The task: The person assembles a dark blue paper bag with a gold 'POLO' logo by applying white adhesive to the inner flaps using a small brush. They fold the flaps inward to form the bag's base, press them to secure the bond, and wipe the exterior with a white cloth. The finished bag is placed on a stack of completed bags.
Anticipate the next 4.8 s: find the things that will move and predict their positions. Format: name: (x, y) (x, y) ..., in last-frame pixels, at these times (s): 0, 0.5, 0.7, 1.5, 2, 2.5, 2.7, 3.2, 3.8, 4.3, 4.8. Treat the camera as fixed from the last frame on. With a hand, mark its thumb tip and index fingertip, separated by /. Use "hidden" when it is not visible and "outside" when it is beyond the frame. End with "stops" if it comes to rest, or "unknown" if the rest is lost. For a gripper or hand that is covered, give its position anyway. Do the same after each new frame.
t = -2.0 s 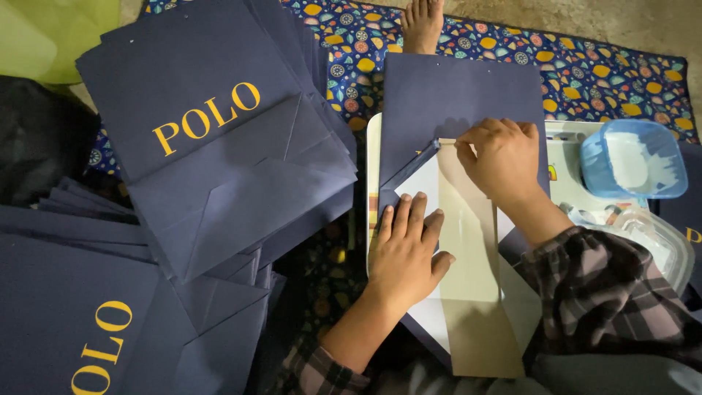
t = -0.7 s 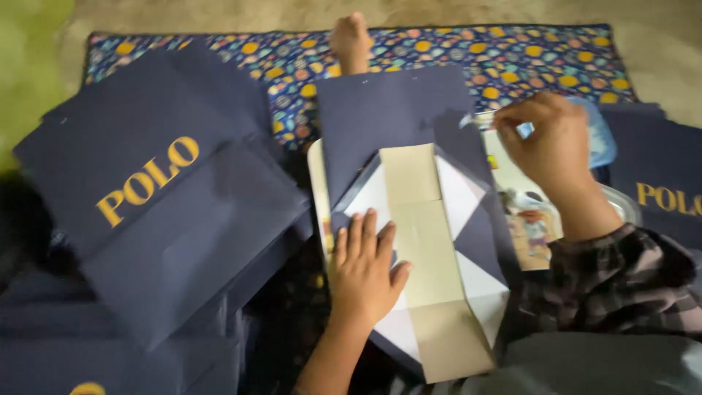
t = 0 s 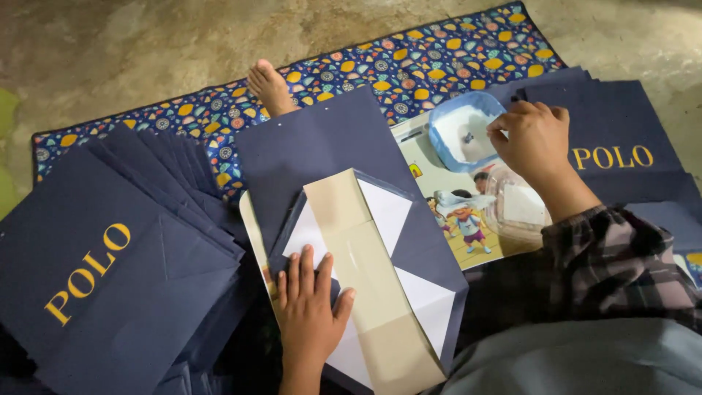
small glue brush: (487, 132) (485, 133) (485, 144) (361, 176) (329, 179) (363, 163) (359, 169) (323, 182) (335, 179) (360, 170) (479, 245)
right hand: (500, 130)/(496, 131) (496, 131)/(497, 133) (498, 143)/(498, 143) (370, 170)/(366, 170) (333, 170)/(331, 175) (367, 157)/(368, 159) (360, 163)/(360, 165) (325, 177)/(325, 178) (346, 164)/(344, 174) (365, 163)/(369, 163) (488, 246)/(476, 247)

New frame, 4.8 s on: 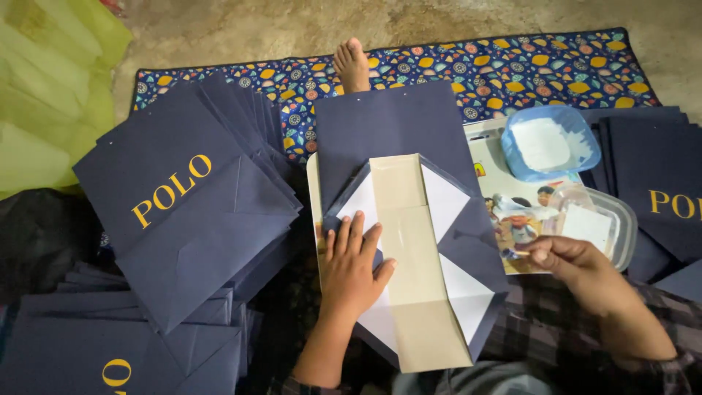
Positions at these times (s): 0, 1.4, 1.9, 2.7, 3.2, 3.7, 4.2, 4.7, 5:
dark blue POLO paper bag: (401, 217) (400, 209) (401, 211) (405, 206) (387, 172) stops
small glue brush: (524, 252) (436, 201) (438, 243) (459, 258) (586, 142) (559, 175) (511, 218) (483, 228) (467, 263)
left hand: (391, 263)/(378, 227) (373, 239)/(368, 231) (394, 252)/(400, 226) (417, 253)/(421, 224) (403, 212)/(399, 178) (436, 267)/(425, 209) (450, 270)/(443, 225) stops
right hand: (534, 255)/(521, 254) (441, 206)/(442, 203) (437, 245)/(440, 242) (464, 263)/(464, 258) (601, 149)/(604, 142) (578, 177)/(578, 178) (526, 218)/(525, 220) (491, 238)/(495, 236) (481, 268)/(480, 266)

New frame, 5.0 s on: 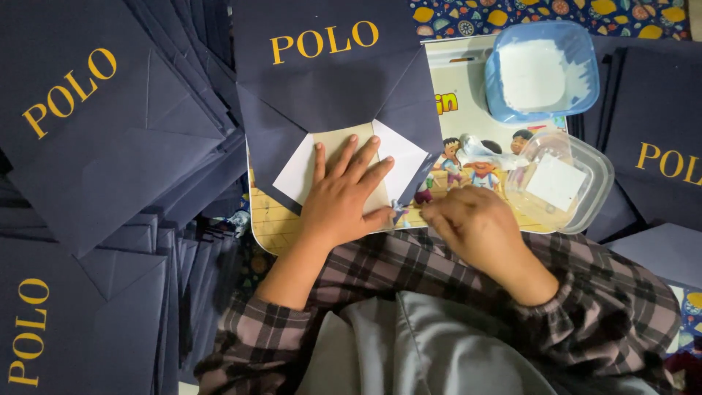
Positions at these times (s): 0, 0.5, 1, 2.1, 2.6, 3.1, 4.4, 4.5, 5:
small glue brush: (415, 208) (429, 195) (445, 170) (421, 209) (406, 226) (415, 206) (410, 227) (416, 216) (450, 163)
left hand: (391, 214)/(391, 160) (371, 200)/(390, 162) stops
right hand: (428, 215)/(428, 213) (445, 207)/(444, 198) (453, 185)/(458, 175) (437, 220)/(434, 215) (421, 237)/(418, 230) (430, 215)/(431, 211) (430, 235)/(425, 230) (431, 227)/(429, 222) (460, 176)/(465, 171)

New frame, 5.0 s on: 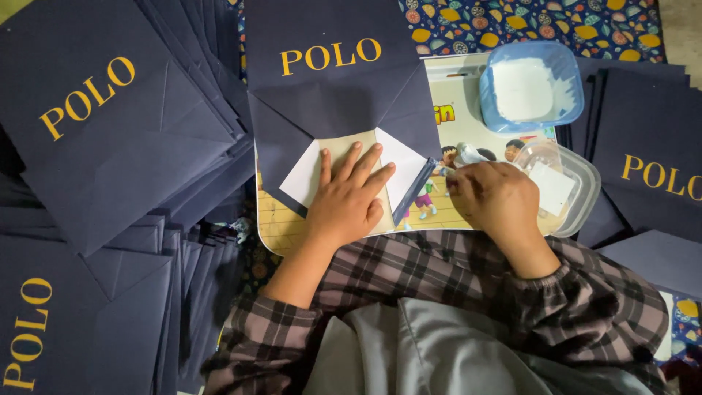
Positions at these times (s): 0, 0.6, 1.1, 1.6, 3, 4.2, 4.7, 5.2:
dark blue POLO paper bag: (339, 99) (337, 98) (343, 99) (335, 106) (330, 107) (335, 106) (329, 111) (322, 107)
small glue brush: (449, 169) (492, 161) (546, 96) (545, 121) (357, 235) (358, 234) (461, 189) (548, 90)
left hand: (374, 206)/(392, 168) (376, 200)/(393, 168) (357, 181)/(365, 158) (326, 190)/(330, 163) (326, 190)/(329, 162) (327, 190)/(330, 161) (331, 192)/(332, 163) (329, 197)/(331, 161)
right hand: (459, 181)/(463, 176) (504, 169)/(501, 169) (573, 99)/(572, 115) (566, 124)/(567, 124) (365, 234)/(375, 231) (365, 234)/(371, 234) (469, 195)/(480, 193) (570, 89)/(562, 92)

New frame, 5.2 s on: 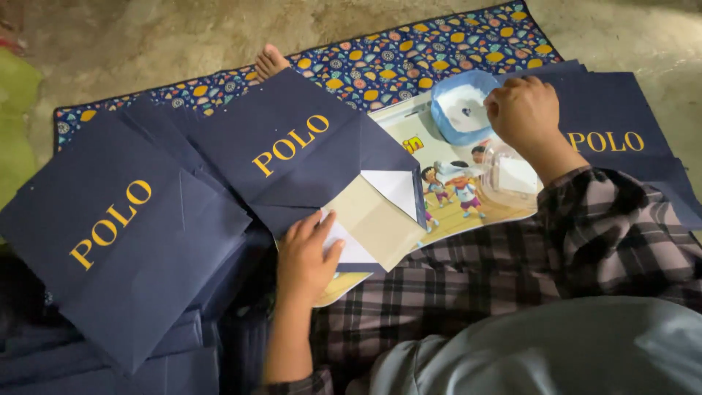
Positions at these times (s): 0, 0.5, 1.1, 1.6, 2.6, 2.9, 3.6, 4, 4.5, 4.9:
small glue brush: (482, 108) (474, 108) (348, 249) (300, 264) (302, 279) (313, 278) (338, 274) (307, 271) (380, 272) (325, 274)
left hand: (340, 243)/(333, 212) (326, 235)/(312, 206) (318, 230)/(310, 207) (311, 227)/(312, 207) (310, 228)/(311, 207) (311, 226)/(311, 206) (303, 226)/(310, 207) (310, 228)/(311, 207) stops
right hand: (497, 102)/(492, 106) (492, 111)/(490, 115) (383, 238)/(379, 235) (325, 247)/(334, 246) (325, 253)/(335, 253) (341, 256)/(350, 253) (377, 244)/(371, 246) (330, 251)/(340, 249) (407, 245)/(413, 247) (346, 255)/(352, 252)

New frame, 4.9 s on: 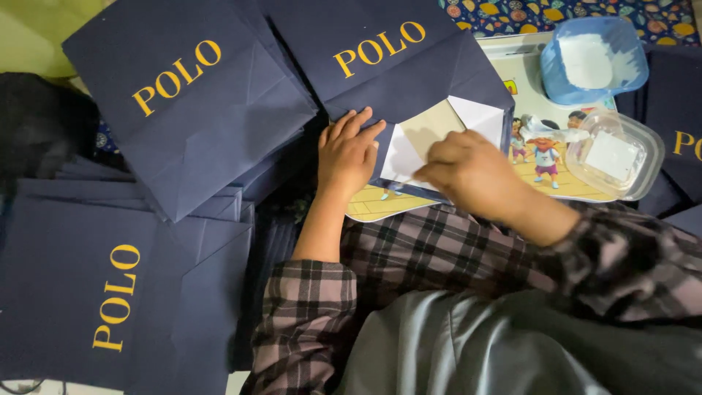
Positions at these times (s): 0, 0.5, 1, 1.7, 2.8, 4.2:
dark blue POLO paper bag: (399, 83) (399, 84) (403, 85) (404, 85) (410, 96) (417, 74)
small glue brush: (411, 180) (431, 191) (497, 194) (611, 154) (623, 153) (623, 153)
left hand: (374, 145)/(383, 124) (374, 145)/(382, 124) (374, 145)/(385, 125) (376, 149)/(386, 127) (383, 171)/(383, 147) (407, 168)/(395, 134)
right hand: (418, 177)/(424, 177) (444, 190)/(443, 190) (514, 199)/(507, 193) (621, 164)/(621, 156) (434, 245)/(434, 208) (443, 137)/(443, 100)

